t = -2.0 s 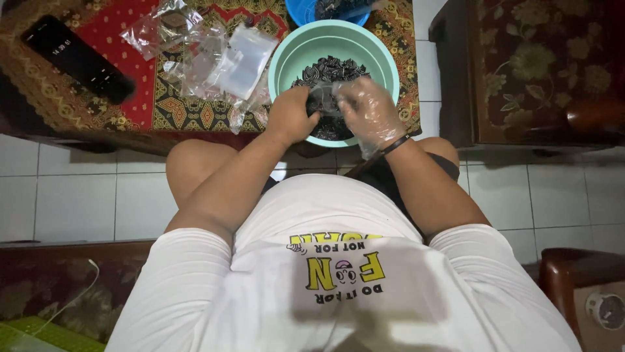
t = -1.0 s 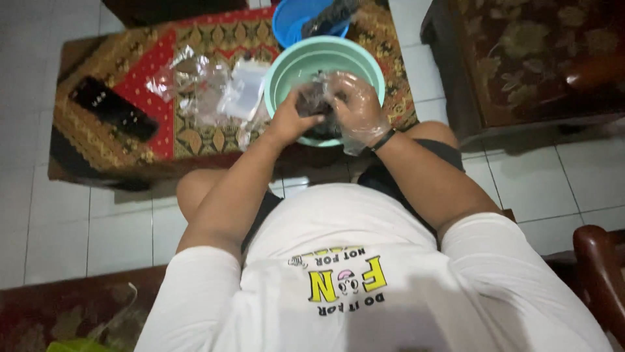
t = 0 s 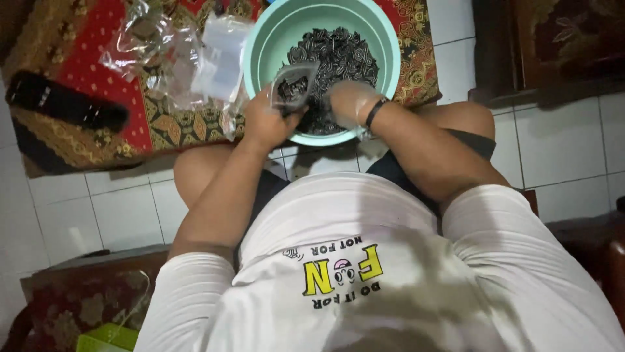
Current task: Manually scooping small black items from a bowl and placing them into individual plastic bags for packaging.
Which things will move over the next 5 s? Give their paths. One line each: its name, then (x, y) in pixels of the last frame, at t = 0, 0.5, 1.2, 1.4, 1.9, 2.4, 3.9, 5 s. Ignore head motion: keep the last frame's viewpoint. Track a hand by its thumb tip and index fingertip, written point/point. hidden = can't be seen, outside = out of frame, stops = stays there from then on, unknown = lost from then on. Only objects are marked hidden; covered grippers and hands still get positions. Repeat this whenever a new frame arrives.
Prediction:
clear plastic bag of black snacks: (292, 87) (301, 90) (304, 93) (307, 93) (308, 94) (301, 86) (312, 84) (307, 82)
right hand: (330, 117)/(334, 120) (342, 27)/(350, 34) (321, 104)/(326, 98) (325, 112)/(330, 113) (342, 20)/(337, 19) (318, 62)/(316, 67) (337, 55)/(332, 57) (327, 93)/(332, 94)

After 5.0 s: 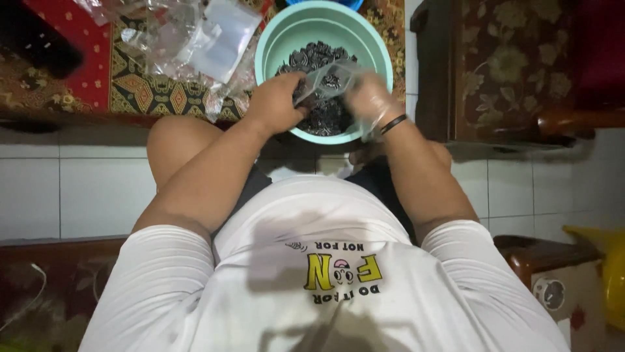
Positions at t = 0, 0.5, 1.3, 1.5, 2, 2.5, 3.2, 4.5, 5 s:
left hand: (306, 107)/(303, 73) (308, 106)/(305, 75) (308, 109)/(307, 87) (307, 110)/(306, 90) (305, 108)/(305, 89) (307, 104)/(304, 75) (305, 107)/(307, 75) (309, 105)/(308, 90) (306, 108)/(303, 95)
right hand: (342, 96)/(345, 98) (323, 128)/(328, 126) (360, 68)/(359, 66) (360, 67)/(356, 64) (352, 55)/(349, 54) (328, 97)/(333, 95) (327, 110)/(329, 109) (352, 57)/(347, 56) (375, 55)/(373, 52)

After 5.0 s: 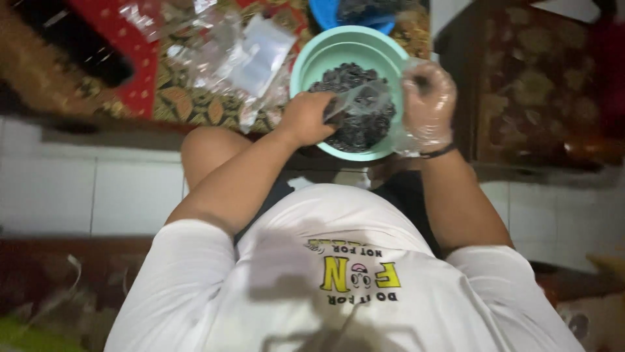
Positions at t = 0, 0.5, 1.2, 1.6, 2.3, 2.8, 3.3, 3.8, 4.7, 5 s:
left hand: (336, 124)/(334, 112) (339, 120)/(337, 89) (339, 120)/(338, 88) (335, 122)/(334, 90) (340, 131)/(338, 106) (344, 134)/(337, 106) (344, 129)/(337, 102) (340, 131)/(337, 102) (332, 125)/(336, 100) (332, 120)/(341, 97)
right hand: (409, 80)/(407, 77) (339, 145)/(346, 136) (345, 140)/(352, 134) (401, 91)/(403, 90) (373, 130)/(374, 117) (370, 144)/(367, 148) (382, 108)/(379, 103) (414, 84)/(418, 81) (393, 85)/(389, 89) (347, 137)/(347, 124)

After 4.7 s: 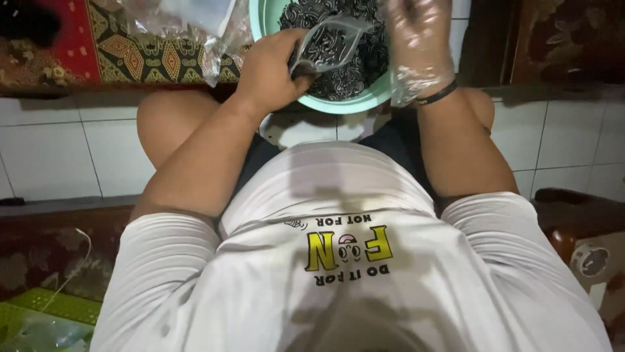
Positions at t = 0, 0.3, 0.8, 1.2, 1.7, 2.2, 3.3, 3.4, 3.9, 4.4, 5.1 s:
clear plastic bag of black snacks: (325, 47) (325, 48) (327, 53) (331, 48) (345, 68) (334, 81) (334, 59) (332, 62) (331, 58) (336, 43) (333, 41)
left hand: (308, 76)/(309, 41) (308, 69)/(315, 36) (313, 66)/(316, 29) (311, 68)/(318, 32) (319, 80)/(325, 49) (316, 91)/(319, 51) (311, 79)/(316, 47) (310, 82)/(317, 47) (308, 82)/(311, 34) (309, 74)/(310, 29) (312, 72)/(308, 27)
right hand: (384, 12)/(378, 19) (331, 88)/(332, 68) (339, 66)/(336, 66) (399, 5)/(395, 11) (395, 73)/(390, 78) (371, 102)/(366, 81) outside outside (303, 41)/(312, 45) outside outside

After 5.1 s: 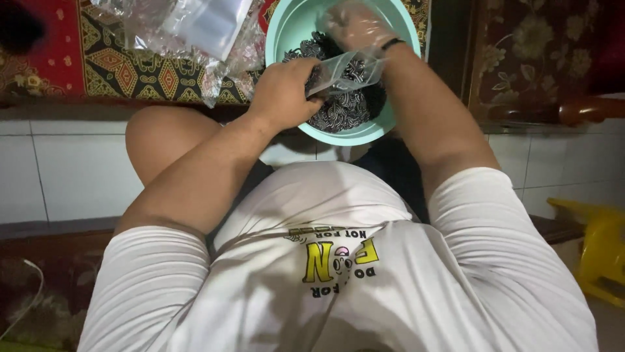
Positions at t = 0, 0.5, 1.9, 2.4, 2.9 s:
right hand: (322, 21)/(325, 20) (368, 75)/(347, 57) (358, 75)/(362, 81) (376, 77)/(369, 76) (347, 84)/(354, 89)

